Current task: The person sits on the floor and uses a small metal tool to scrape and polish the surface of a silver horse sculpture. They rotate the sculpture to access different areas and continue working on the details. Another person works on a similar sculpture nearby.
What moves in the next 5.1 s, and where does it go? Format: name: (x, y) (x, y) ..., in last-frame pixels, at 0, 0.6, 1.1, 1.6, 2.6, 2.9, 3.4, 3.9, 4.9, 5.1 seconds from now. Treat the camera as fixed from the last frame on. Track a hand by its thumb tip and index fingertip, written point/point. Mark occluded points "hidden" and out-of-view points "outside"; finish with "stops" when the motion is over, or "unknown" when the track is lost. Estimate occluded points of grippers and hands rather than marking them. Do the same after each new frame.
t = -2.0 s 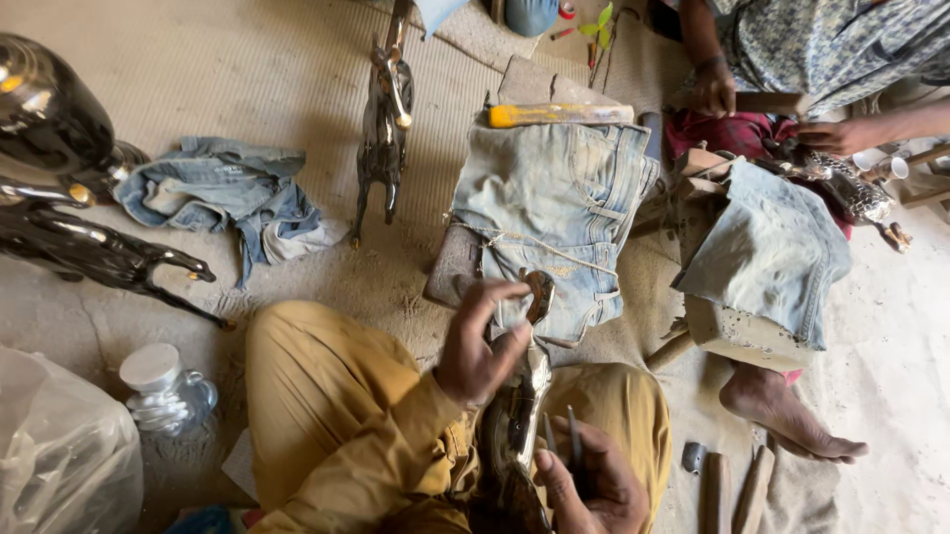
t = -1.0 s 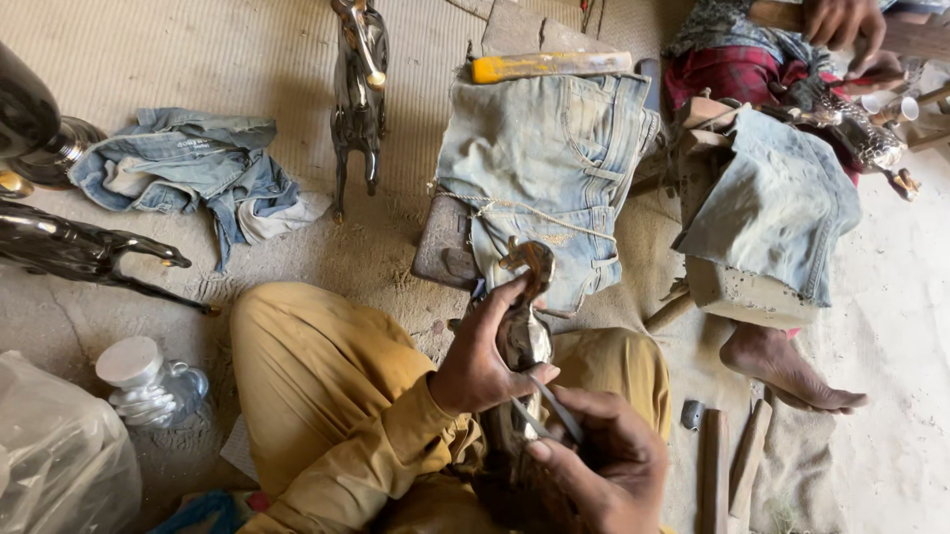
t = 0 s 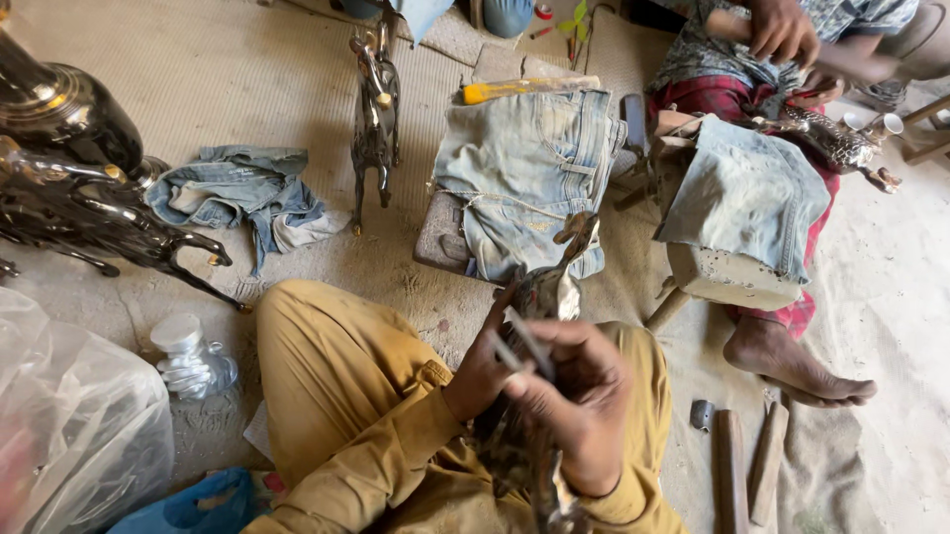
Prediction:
silver horse sculpture with engraved mane and tail: (527, 356) (509, 369) (493, 400) (495, 397) (494, 399) (496, 400) (494, 396) (500, 394) (511, 387) (507, 388)
small two-pronged metal tool: (525, 352) (489, 404) (597, 345) (588, 347) (558, 353) (567, 362) (552, 334) (538, 275) hidden hidden
left hand: (529, 361)/(525, 294) (503, 376)/(494, 309) (547, 364)/(510, 284) (553, 342)/(527, 287) (550, 381)/(528, 283) (554, 373)/(528, 284) (560, 350)/(550, 292) (554, 341)/(562, 337) (516, 295)/(536, 308) (514, 287)/(532, 308)
right hand: (509, 374)/(523, 332) (470, 427)/(486, 381) (587, 354)/(578, 320) (576, 361)/(564, 324) (583, 397)/(562, 365) (585, 395)/(576, 375) (574, 340)/(551, 316) (531, 311)/(559, 276) (569, 325)/(552, 320) (558, 335)/(568, 331)

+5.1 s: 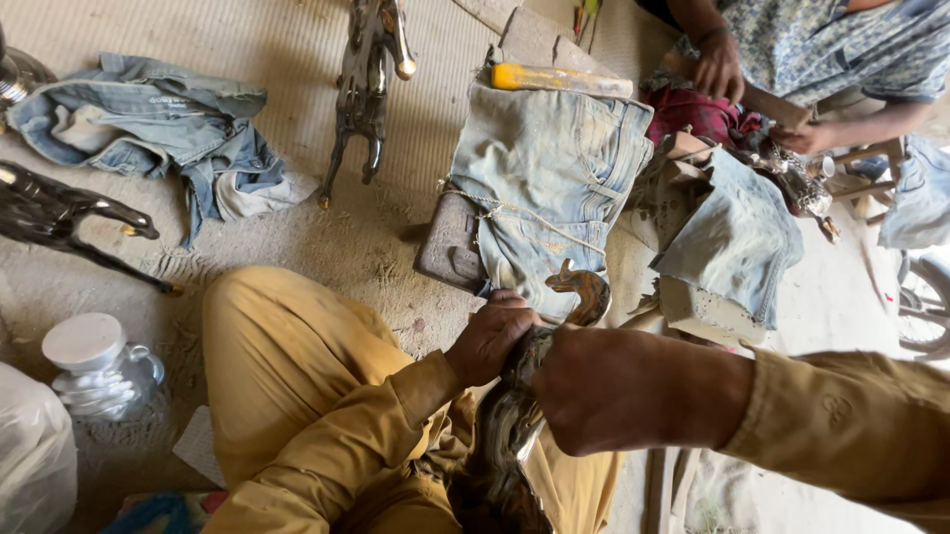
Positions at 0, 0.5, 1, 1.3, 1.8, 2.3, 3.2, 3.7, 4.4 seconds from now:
silver horse sculpture with engraved mane and tail: (508, 423) (513, 417) (514, 417) (512, 415) (515, 413) (500, 418) (519, 404) (526, 404) (514, 355)
small two-pronged metal tool: hidden (601, 378) (579, 408) (589, 394) (579, 398) (593, 360) (621, 285) (638, 276) (646, 279)
left hand: (528, 315)/(537, 335) (532, 310)/(535, 337) (530, 311)/(533, 332) (531, 312)/(536, 331) (532, 312)/(535, 331) (535, 312)/(532, 333) (513, 324)/(529, 321) (509, 419)/(502, 367) (519, 383)/(488, 330)
right hand: (586, 391)/(601, 390) (597, 399)/(583, 377) (572, 427)/(565, 384) (585, 405)/(563, 390) (625, 397)/(582, 362) (548, 440)/(544, 436) (625, 305)/(622, 277) (606, 276)/(621, 276) (619, 273)/(630, 285)

